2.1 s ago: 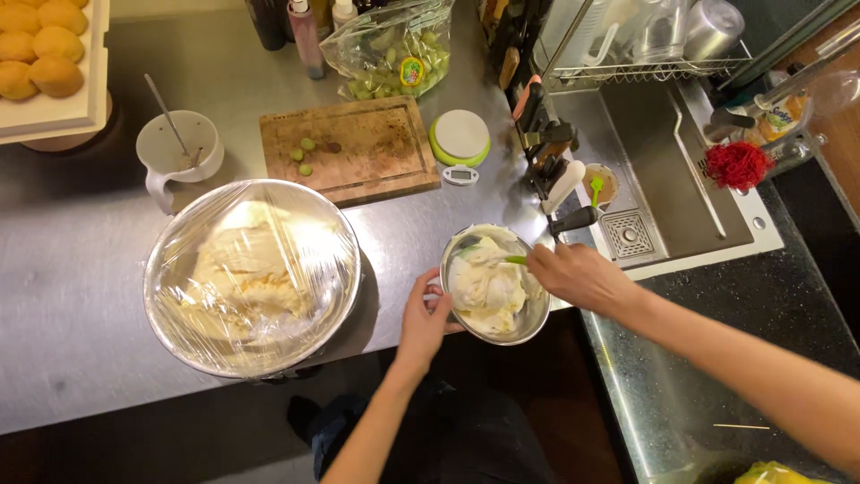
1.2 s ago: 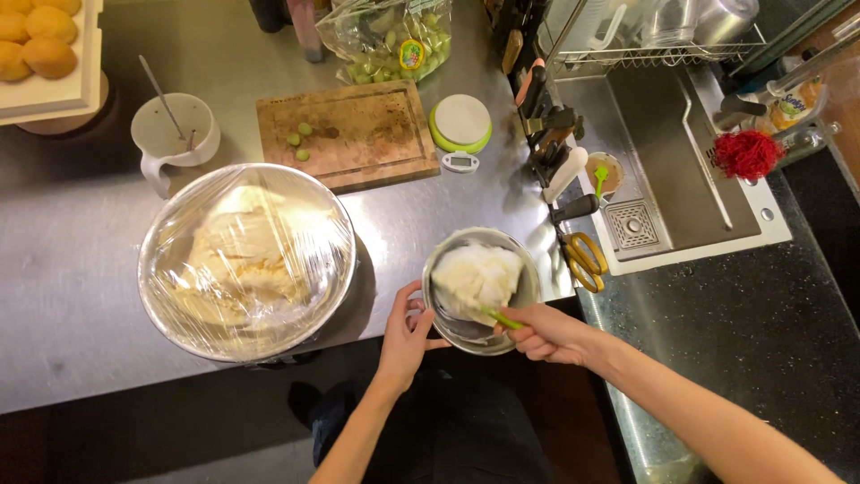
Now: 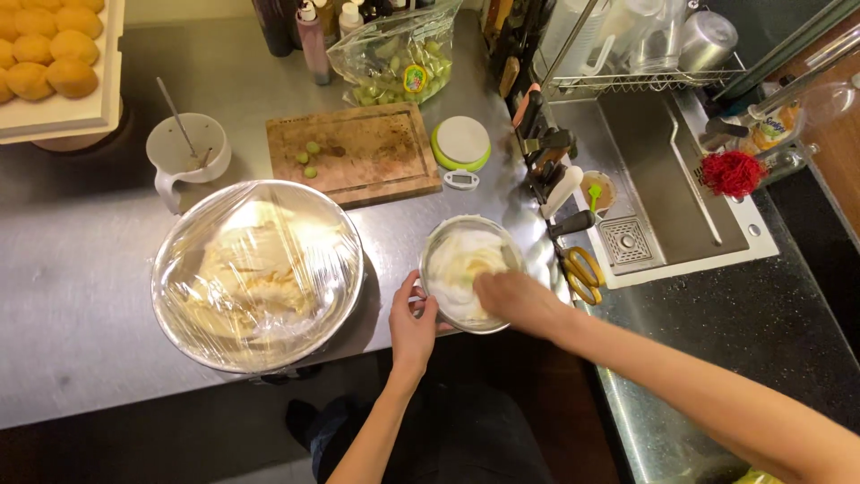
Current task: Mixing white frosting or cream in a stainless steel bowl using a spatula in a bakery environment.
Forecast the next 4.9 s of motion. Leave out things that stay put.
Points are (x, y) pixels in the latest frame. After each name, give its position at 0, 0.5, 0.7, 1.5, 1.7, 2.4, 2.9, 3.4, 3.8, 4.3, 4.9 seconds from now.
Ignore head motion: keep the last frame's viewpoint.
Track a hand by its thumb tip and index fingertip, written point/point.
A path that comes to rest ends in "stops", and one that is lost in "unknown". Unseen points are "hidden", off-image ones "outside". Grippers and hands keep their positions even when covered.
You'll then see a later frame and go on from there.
small steel bowl of white cream: (473, 274) (475, 281) (469, 275) (478, 294) (478, 292) (478, 291) (466, 283) (467, 285) (474, 287) (475, 282) (466, 284)
green-handled spatula: (477, 273) (521, 261) (490, 299) (515, 337) (509, 298) (493, 318) (487, 280) (506, 305) (516, 280) (481, 279) (505, 272)
left hand: (433, 299)/(421, 272) (431, 301)/(420, 273) (426, 296)/(417, 270) (432, 313)/(420, 287) (436, 325)/(424, 299) (443, 327)/(426, 304) (440, 323)/(421, 296) (429, 316)/(414, 288) (435, 311)/(419, 279) (440, 312)/(422, 277) (423, 311)/(410, 280)
right hand: (508, 289)/(504, 285) (534, 274)/(516, 266) (523, 290)/(512, 282) (524, 321)/(536, 334) (528, 302)/(534, 317) (498, 315)/(497, 333) (516, 293)/(505, 282) (532, 308)/(511, 295) (525, 283)/(511, 271) (513, 293)/(503, 282) (531, 289)/(523, 278)

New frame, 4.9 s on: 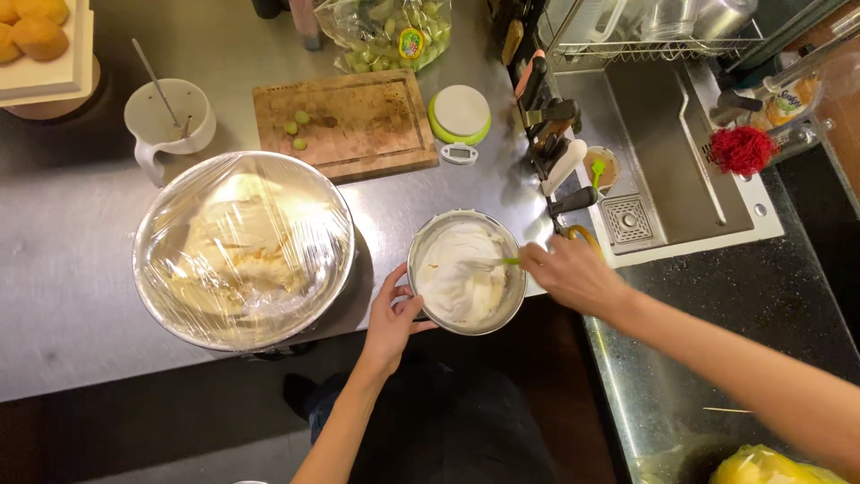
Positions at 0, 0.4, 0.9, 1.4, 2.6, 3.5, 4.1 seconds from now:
green-handled spatula: (508, 261) (492, 303) (508, 287) (488, 281) (553, 286) (512, 246) (450, 279)
left hand: (421, 299)/(408, 265) (437, 319)/(416, 287) (439, 319)/(418, 290) (427, 306)/(409, 275) (409, 282)/(403, 268) (447, 321)/(416, 304) (442, 315)/(412, 295)
right hand: (534, 279)/(526, 268) (506, 308)/(516, 329) (529, 299)/(520, 280) (503, 293)/(513, 289) (582, 312)/(577, 310) (522, 263)/(527, 262) (472, 285)/(474, 276)

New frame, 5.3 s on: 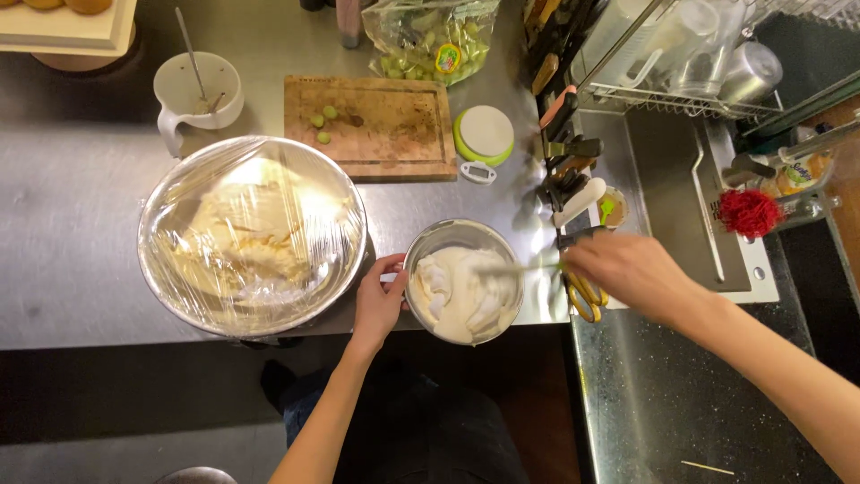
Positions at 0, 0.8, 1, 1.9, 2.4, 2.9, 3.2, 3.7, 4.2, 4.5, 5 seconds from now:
small steel bowl of white cream: (462, 281) (476, 290) (476, 291) (462, 261) (459, 254) (459, 257) (463, 258) (470, 274) (471, 273) (474, 281) (476, 281)
green-handled spatula: (540, 266) (501, 321) (512, 294) (523, 298) (490, 273) (494, 268) (483, 264) (499, 286) (503, 254) (524, 254) (524, 313)
left hand: (405, 273)/(405, 258) (430, 317)/(422, 301) (426, 309)/(418, 288) (428, 317)/(417, 306) (459, 313)/(417, 286) (443, 310)/(410, 284) (442, 307)/(411, 276) (439, 311)/(416, 271) stops
right hand: (570, 282)/(567, 266) (522, 324)/(525, 341) (533, 304)/(534, 294) (550, 311)/(542, 325) (516, 281)/(517, 279) (510, 273)/(515, 286) (502, 272)/(504, 270) (510, 287)/(513, 280) (531, 273)/(530, 272) (532, 271)/(525, 262) (545, 313)/(544, 308)

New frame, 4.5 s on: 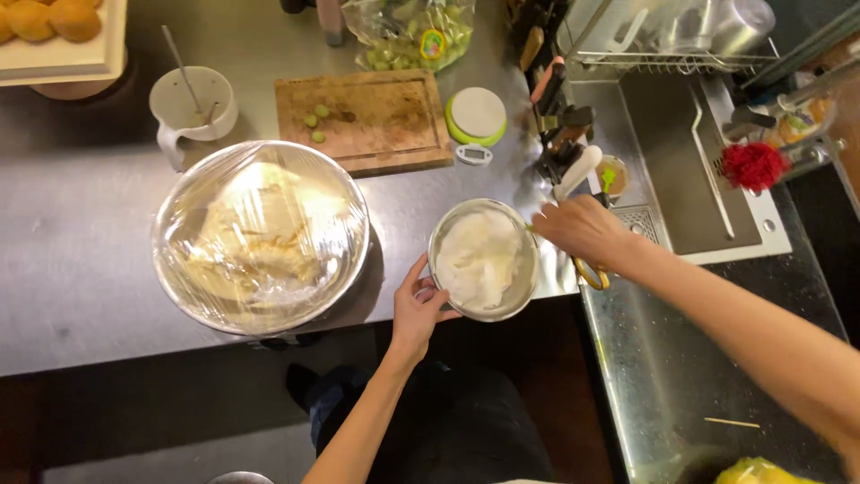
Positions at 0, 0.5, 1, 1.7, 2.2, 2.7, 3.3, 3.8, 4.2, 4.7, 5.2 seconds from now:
small steel bowl of white cream: (484, 259) (485, 259) (480, 252) (495, 256) (502, 255) (495, 251) (494, 263) (492, 254) (496, 248) (491, 253) (495, 266)
green-handled spatula: (531, 229) (536, 287) (514, 267) (514, 300) (550, 268) (527, 225) (543, 245) (514, 264) (518, 248) (508, 266) (551, 244)
left hand: (447, 292)/(428, 253) (449, 292)/(432, 254) (468, 304)/(432, 281) (449, 276)/(441, 255) (467, 292)/(450, 271) (457, 284)/(439, 254) (447, 284)/(436, 254) (460, 295)/(441, 270) (465, 289)/(441, 264) (457, 288)/(436, 260) (451, 292)/(439, 263)
right hand: (541, 245)/(532, 237) (556, 285)/(556, 281) (534, 271)/(530, 289) (518, 287)/(530, 305) (554, 270)/(557, 285) (545, 244)/(546, 239) (565, 266)/(548, 253) (541, 278)/(535, 299) (547, 259)/(535, 247) (547, 276)/(526, 258) (568, 259)/(561, 246)

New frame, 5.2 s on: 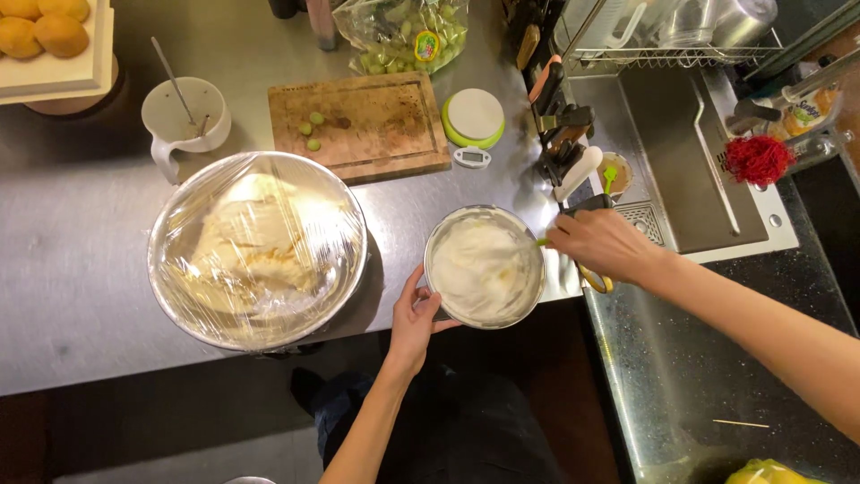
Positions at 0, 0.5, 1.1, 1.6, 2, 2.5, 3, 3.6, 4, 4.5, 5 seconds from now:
small steel bowl of white cream: (484, 266) (490, 260) (490, 260) (494, 267) (490, 257) (481, 249) (486, 253) (476, 241) (480, 249) (509, 266) (509, 266)
green-handled spatula: (540, 242) (504, 275) (531, 293) (520, 251) (547, 276) (541, 268) (532, 259) (489, 267) (521, 263) (530, 303) (567, 308)
left hand: (438, 294)/(426, 263) (451, 299)/(434, 272) (449, 298)/(429, 269) (453, 290)/(441, 255) (446, 276)/(444, 240) (443, 277)/(427, 248) (439, 278)/(426, 250) (436, 272)/(421, 241) (435, 272)/(423, 244) (414, 327)/(407, 303) (264, 372)/(293, 368)
right hand: (558, 258)/(551, 245) (526, 281)/(527, 303) (525, 300)/(535, 299) (528, 267)/(541, 252) (556, 275)/(555, 278) (550, 260)/(554, 282) (541, 255)/(550, 258) (517, 264)/(510, 256) (544, 272)/(531, 263) (542, 330)/(549, 312) (421, 416)/(409, 412)

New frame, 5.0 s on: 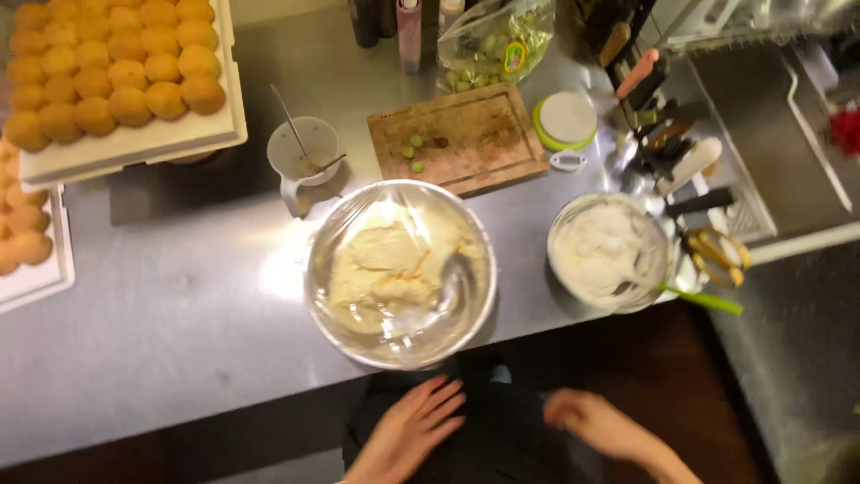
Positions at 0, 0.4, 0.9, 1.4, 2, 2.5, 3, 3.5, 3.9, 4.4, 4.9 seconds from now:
small steel bowl of white cream: (611, 253) (611, 253) (611, 253) (611, 253) (611, 253) (611, 253) (611, 253) (611, 253) (611, 253) (622, 306) (625, 277)
green-handled spatula: (679, 293) (679, 293) (679, 293) (679, 293) (679, 293) (679, 293) (679, 293) (679, 293) (675, 315) (666, 355) (662, 303)
large plastic-wrapped steel bowl of yellow mixture: (400, 274) (365, 279) (420, 409) outside (510, 360) (499, 316) hidden hidden hidden hidden hidden
steel refrigerator door: hidden hidden (498, 368) (663, 421) (676, 443) (669, 418) (644, 407) (593, 383) hidden hidden hidden
left hand: (420, 385)/(441, 379) (317, 361)/(332, 339) unknown
right hand: (563, 416)/(548, 412) (479, 373)/(467, 369) (433, 392)/(432, 390) outside outside outside unknown

